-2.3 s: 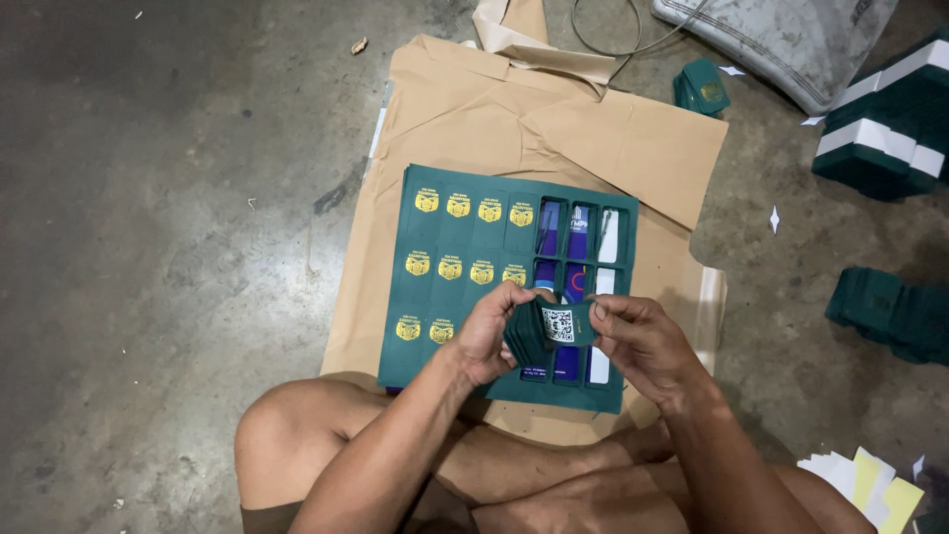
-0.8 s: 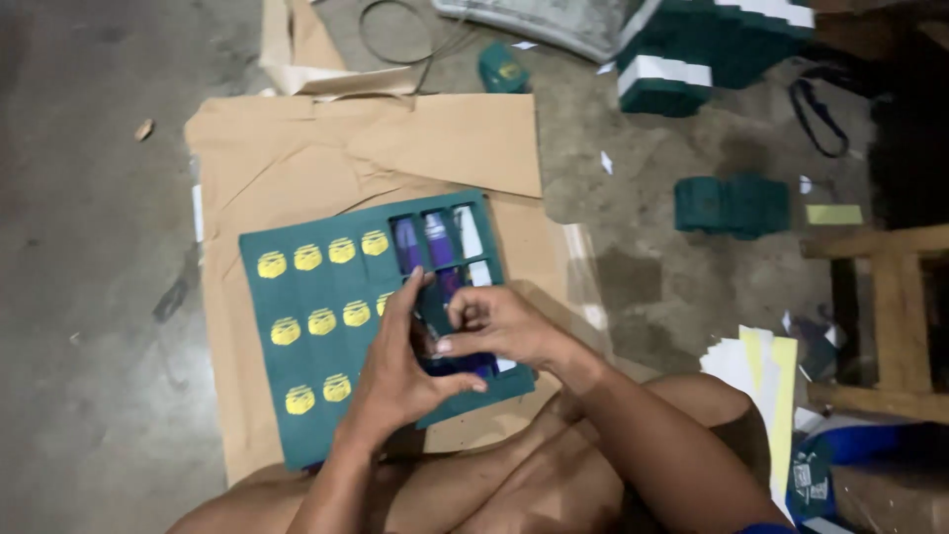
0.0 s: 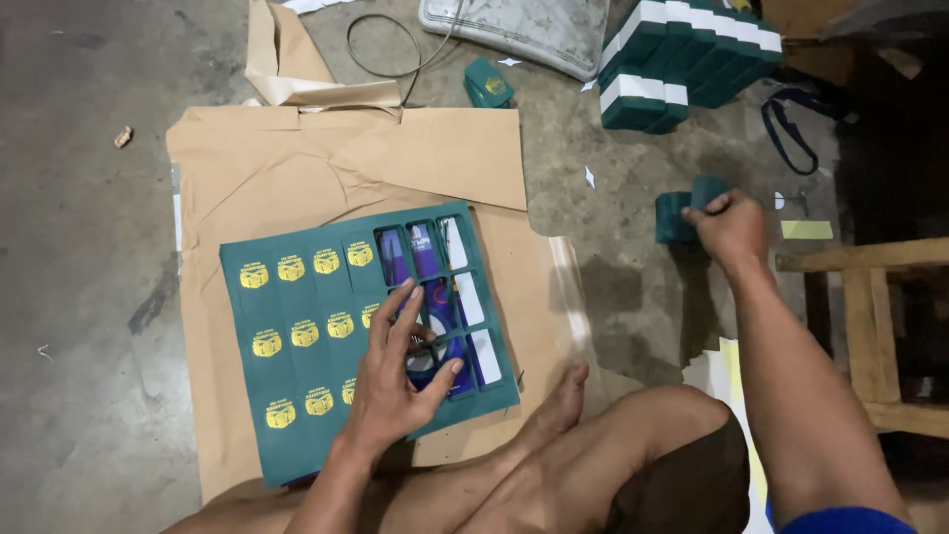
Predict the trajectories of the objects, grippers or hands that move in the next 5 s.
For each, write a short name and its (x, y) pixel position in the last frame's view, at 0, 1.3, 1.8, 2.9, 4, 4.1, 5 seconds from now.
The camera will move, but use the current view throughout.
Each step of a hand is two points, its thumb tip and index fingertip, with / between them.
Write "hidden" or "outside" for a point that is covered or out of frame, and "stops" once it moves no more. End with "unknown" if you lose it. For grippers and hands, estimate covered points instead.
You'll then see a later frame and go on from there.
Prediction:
small stack of green QR tags: (709, 197) (705, 205) (683, 232) stops
left hand: (457, 363)/(419, 289) (449, 351)/(427, 292) (264, 309)/(261, 297) (196, 291)/(208, 294) (299, 292)/(293, 272) (298, 289)/(287, 273) (303, 289)/(292, 279)
right hand: (683, 216)/(712, 217) (675, 226)/(704, 206) (617, 197)/(628, 188) (367, 249)/(363, 237) (357, 249)/(372, 240) (359, 244)/(368, 229) (354, 217)/(351, 232)

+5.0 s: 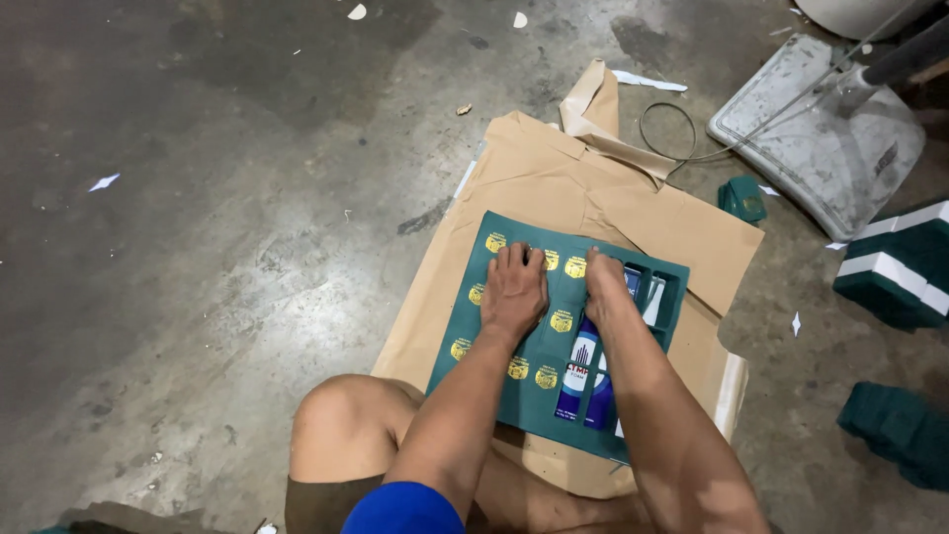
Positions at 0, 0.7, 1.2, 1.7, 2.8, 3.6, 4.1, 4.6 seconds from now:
small stack of green QR tags: (574, 273) (572, 279) (572, 280) (572, 276) (562, 264) (622, 350) (594, 326) (585, 345)
left hand: (542, 272)/(538, 261) (543, 274)/(540, 260) (578, 263)/(557, 262) (585, 265)/(554, 256) (565, 255)/(561, 249) (588, 341)/(584, 337) (616, 341)/(602, 288) (580, 308)/(585, 323)
right hand: (593, 244)/(577, 255) (594, 251)/(586, 256) (586, 252)/(574, 255) (590, 250)/(587, 265) (593, 252)/(572, 262) (623, 355)/(643, 303) (602, 349)/(634, 297) (590, 357)/(595, 331)

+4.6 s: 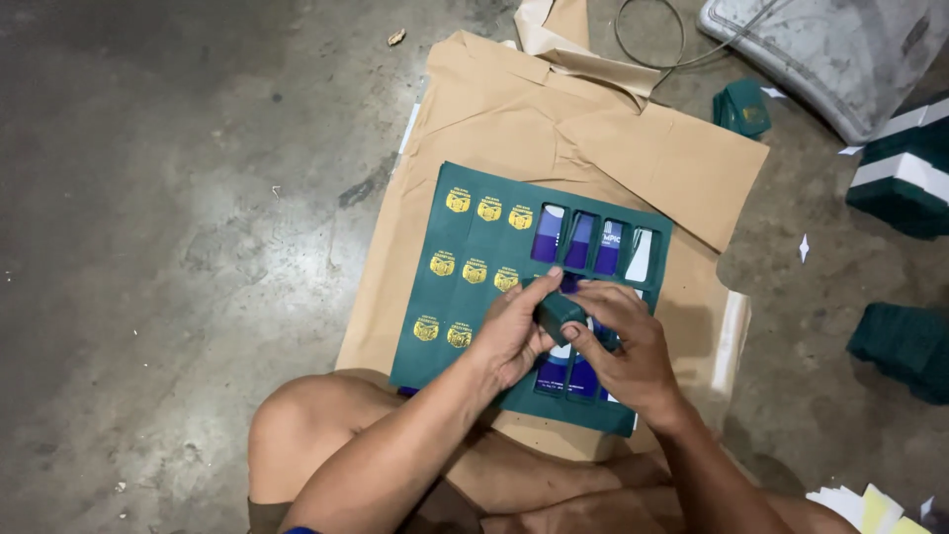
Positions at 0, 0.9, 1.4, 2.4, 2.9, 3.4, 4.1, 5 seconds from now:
small stack of green QR tags: (558, 314) (556, 322) (546, 312) (551, 320) (562, 318) (568, 323) (557, 334) (552, 338)
left hand: (551, 268)/(559, 283) (549, 282)/(594, 333) (541, 265)/(566, 282) (536, 275)/(549, 294) (535, 275)/(553, 315) (542, 287)/(549, 332) (543, 291)/(578, 319) (546, 295)/(584, 322)
right hand: (564, 327)/(568, 296) (611, 302)/(593, 319) (560, 346)/(558, 305) (549, 349)/(565, 310) (591, 320)/(585, 317) (618, 306)/(601, 315) (619, 313)/(602, 320) (616, 320)/(597, 324)

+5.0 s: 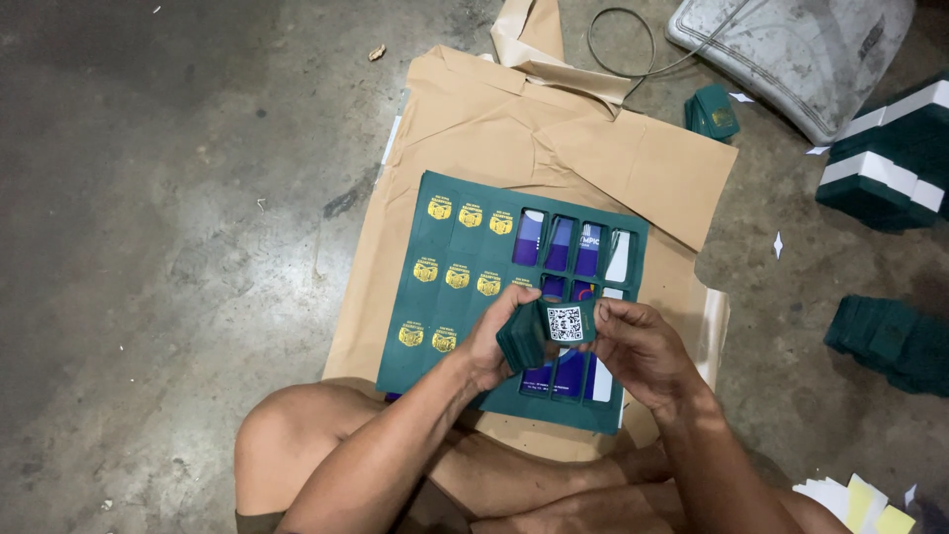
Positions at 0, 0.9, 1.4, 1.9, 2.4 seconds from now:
small stack of green QR tags: (540, 331) (553, 308) (555, 312) (556, 312) (823, 270)
left hand: (533, 288)/(571, 314) (558, 295)/(549, 294) (546, 292)/(560, 284) (546, 291)/(563, 283) (559, 305)/(553, 246)
right hand: (603, 310)/(583, 315) (567, 342)/(575, 325) (557, 348)/(577, 340) (553, 351)/(578, 339) (796, 279)/(828, 283)

